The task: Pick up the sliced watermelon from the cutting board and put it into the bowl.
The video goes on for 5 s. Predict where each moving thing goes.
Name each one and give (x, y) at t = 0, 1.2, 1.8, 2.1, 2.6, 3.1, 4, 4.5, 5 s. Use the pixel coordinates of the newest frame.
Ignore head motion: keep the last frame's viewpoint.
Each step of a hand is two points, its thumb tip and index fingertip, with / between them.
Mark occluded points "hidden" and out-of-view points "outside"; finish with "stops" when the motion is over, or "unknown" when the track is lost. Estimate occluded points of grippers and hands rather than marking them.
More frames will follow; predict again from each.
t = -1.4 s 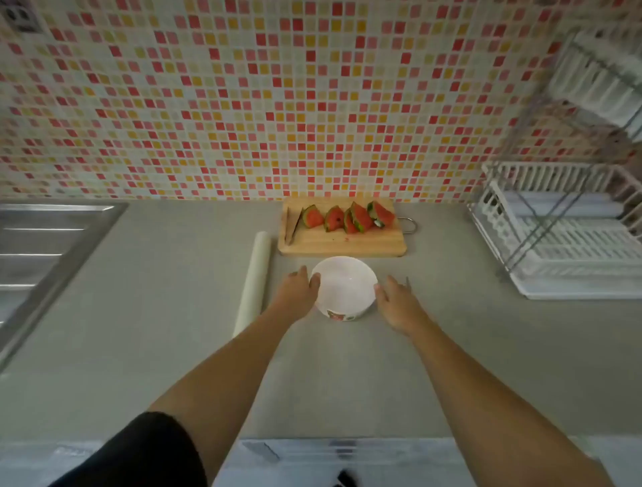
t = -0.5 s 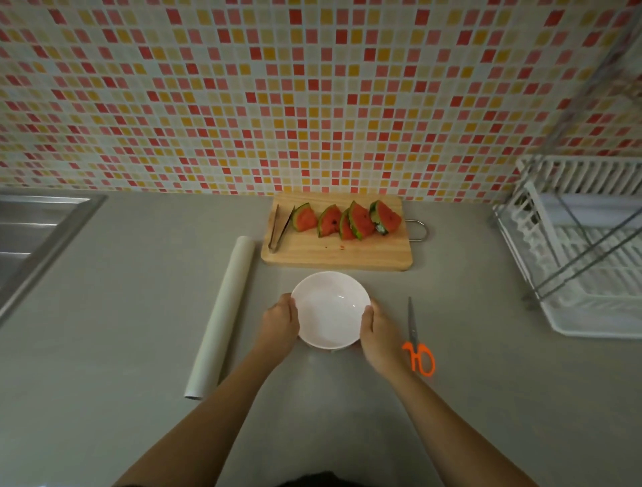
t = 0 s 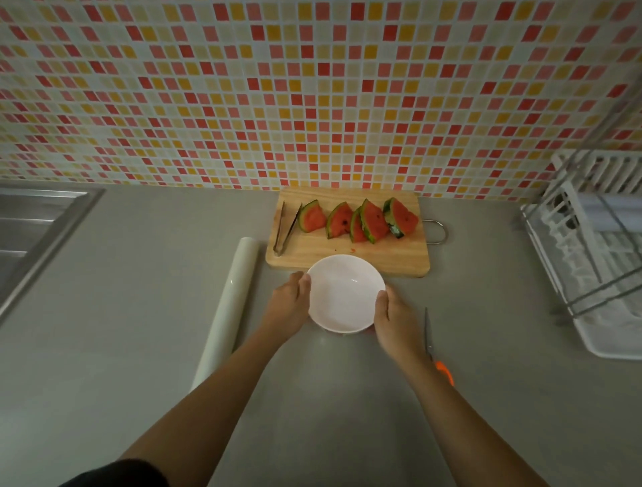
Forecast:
white bowl: (345, 293) (341, 295) (340, 293) (342, 293) (358, 283) (339, 292) stops
metal tongs: (284, 230) (352, 224) (383, 223) (373, 214) (324, 278) (312, 283) (344, 239) (315, 297) (322, 237)
watermelon slice: (401, 217) (401, 217) (400, 216) (400, 205) (357, 282) (342, 302) (342, 302) hidden hidden
watermelon slice: (373, 221) (373, 221) (373, 221) (373, 221) (373, 221) (373, 221) (378, 221) (349, 298) (347, 301)
left hand: (305, 273)/(308, 279) (340, 223)/(330, 239) (376, 224)/(369, 236) (358, 220)/(354, 230) (307, 276)/(302, 285) (309, 267)/(277, 276) (327, 239)/(325, 249) (298, 289)/(290, 299) (309, 232)/(295, 249)
right hand: (382, 290)/(373, 290) (381, 287)/(369, 288) (383, 284)/(370, 285) (386, 283)/(368, 286) (403, 272)/(383, 281) (384, 279)/(367, 288) stops

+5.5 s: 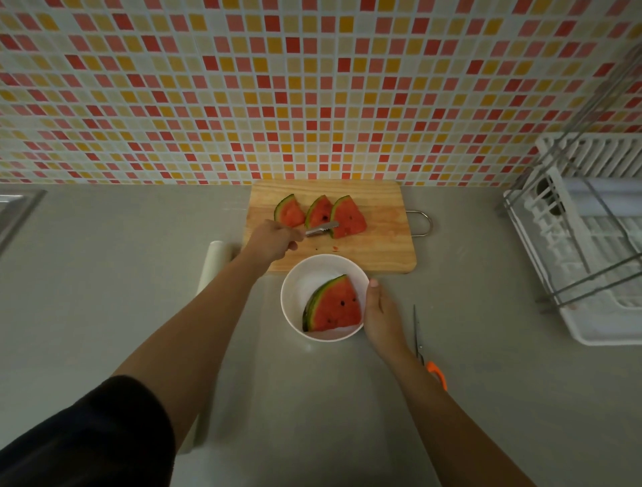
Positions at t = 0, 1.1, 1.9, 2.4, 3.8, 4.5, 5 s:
metal tongs: (318, 230) (285, 293) (292, 231) (275, 226) (292, 328) (268, 228) (263, 292)
watermelon slice: (347, 218) (322, 313) stops
watermelon slice: (318, 211) (318, 211) (323, 218) (306, 216) (344, 304) (344, 315) (344, 315)
small watermelon slice: (289, 212) (289, 212) (289, 212) (289, 212) (289, 212) (288, 214) (303, 268)
left hand: (302, 235)/(301, 241) (274, 282)/(261, 293) (285, 235)/(280, 251) (261, 237)/(263, 257) (271, 313)/(254, 334) (258, 238)/(265, 253) (254, 303)/(254, 300)

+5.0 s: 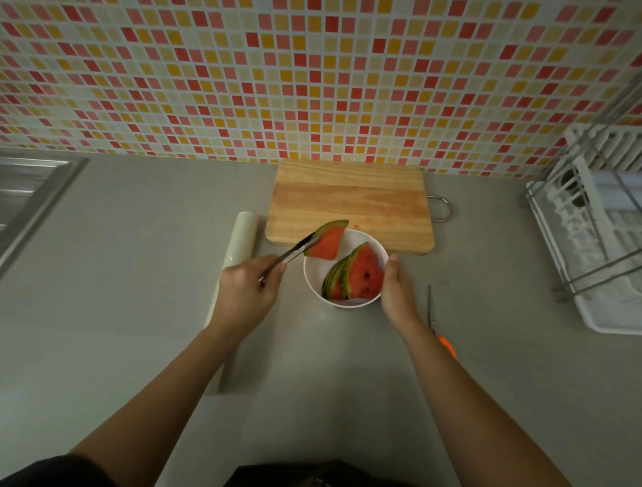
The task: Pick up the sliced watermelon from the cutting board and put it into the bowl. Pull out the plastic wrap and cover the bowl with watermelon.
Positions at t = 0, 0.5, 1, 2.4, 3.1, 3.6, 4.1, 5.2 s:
white bowl: (346, 268) (346, 268) (347, 268) (344, 307) (341, 305) (340, 306) (346, 307) (346, 307)
metal tongs: (291, 255) (295, 220) (300, 183) (293, 200) stops
plastic wrap roll: (237, 251) (237, 251) (237, 251) (237, 251) (220, 308) (228, 311) (230, 296) (379, 170)
small watermelon slice: (327, 240) (332, 317) stops
left hand: (282, 265)/(281, 263) (278, 230)/(282, 253) (293, 201)/(285, 201) (297, 274)/(319, 287) (221, 273)/(227, 282) (238, 269)/(240, 282) (242, 256)/(246, 269) (387, 154)/(354, 112)
right hand: (394, 255)/(375, 265) (394, 254)/(372, 265) (394, 258)/(375, 268) (412, 278)/(365, 276) (398, 273)/(364, 275) (400, 273)/(370, 274) (422, 257)/(422, 242) (427, 56)/(418, 56)

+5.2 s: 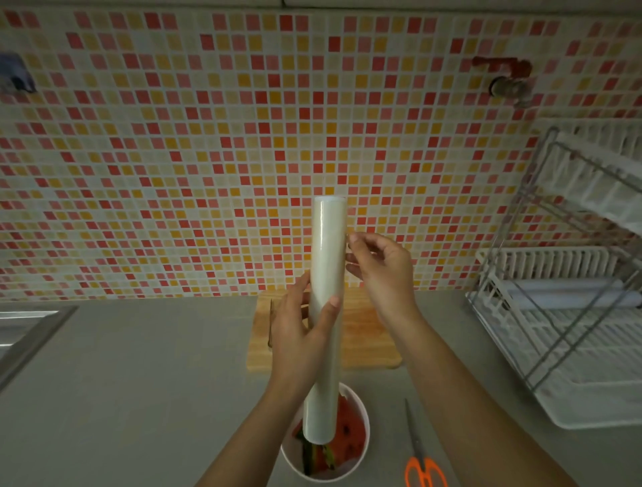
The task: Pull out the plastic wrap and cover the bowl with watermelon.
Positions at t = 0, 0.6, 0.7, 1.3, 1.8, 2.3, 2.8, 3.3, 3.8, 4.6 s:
plastic wrap roll: (325, 316) (331, 309) (330, 305) (319, 298) (320, 282) (315, 270) (306, 266) (310, 277) (322, 330) (316, 374)
left hand: (337, 295)/(313, 266) (342, 296)/(320, 260) (339, 293)/(315, 257) (326, 279)/(305, 247) (323, 265)/(306, 236) (317, 253)/(302, 226) (304, 246)/(296, 228) (310, 255)/(308, 241) (322, 296)/(325, 284) (321, 327)/(323, 335)
right hand: (353, 235)/(348, 234) (377, 203)/(370, 203) (385, 202)/(369, 205) (346, 260)/(340, 264) (334, 296)/(337, 301) (334, 317)/(338, 323) (328, 350)/(329, 354) (343, 370)/(340, 381) (348, 282)/(332, 306) (365, 316)/(361, 342)

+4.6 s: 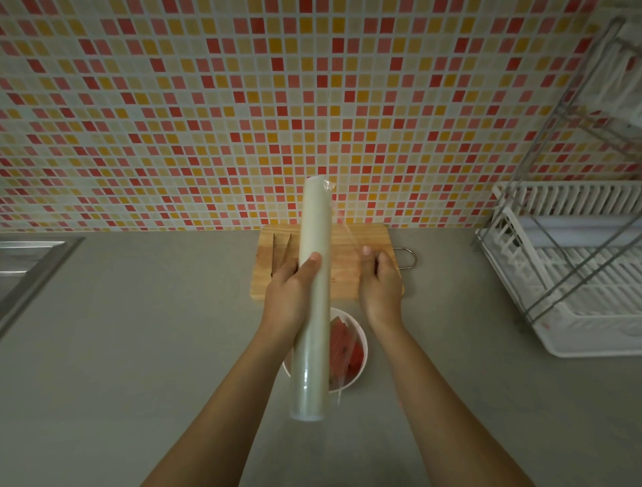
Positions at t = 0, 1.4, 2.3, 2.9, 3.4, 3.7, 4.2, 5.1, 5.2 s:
plastic wrap roll: (314, 296) (323, 303) (315, 338) (303, 343) (297, 351) (284, 353) (273, 350) (267, 353) (267, 353)
left hand: (321, 253)/(323, 262) (330, 265)/(327, 270) (320, 303)/(311, 304) (321, 314)/(301, 314) (311, 323)/(297, 323) (284, 314)/(276, 307) (289, 321)/(272, 322) (274, 327)/(273, 327) (274, 327)/(273, 327)
right hand: (368, 245)/(363, 270) (375, 265)/(366, 278) (382, 310)/(377, 320) (381, 313)/(375, 324) (375, 319)/(370, 330) (375, 321)/(369, 330) (375, 319)/(370, 330) (368, 326)/(361, 327) (373, 329)/(366, 329)

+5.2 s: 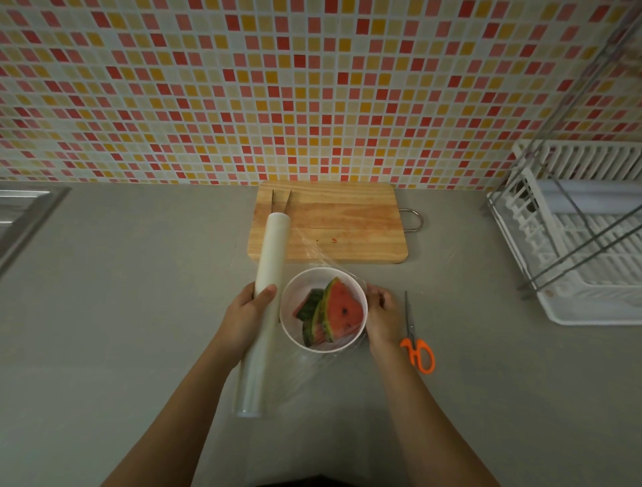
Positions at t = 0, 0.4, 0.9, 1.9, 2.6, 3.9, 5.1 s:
white bowl: (324, 310) (324, 310) (324, 308) (324, 309) (325, 307) (324, 307) (354, 282)
plastic wrap roll: (265, 312) (266, 317) (266, 314) (265, 314) (264, 312) (265, 313) (292, 286)
left hand: (272, 286)/(271, 287) (272, 290)/(273, 291) (271, 286)/(269, 284) (266, 284)/(259, 269) (267, 282)/(256, 268) (282, 298)/(264, 296) (305, 314)/(293, 300)
right hand: (374, 291)/(367, 291) (403, 290)/(390, 289) (375, 283)/(346, 280) (319, 359)/(360, 277) (383, 333)/(395, 306) (367, 286)/(353, 296) (397, 263)/(385, 274)

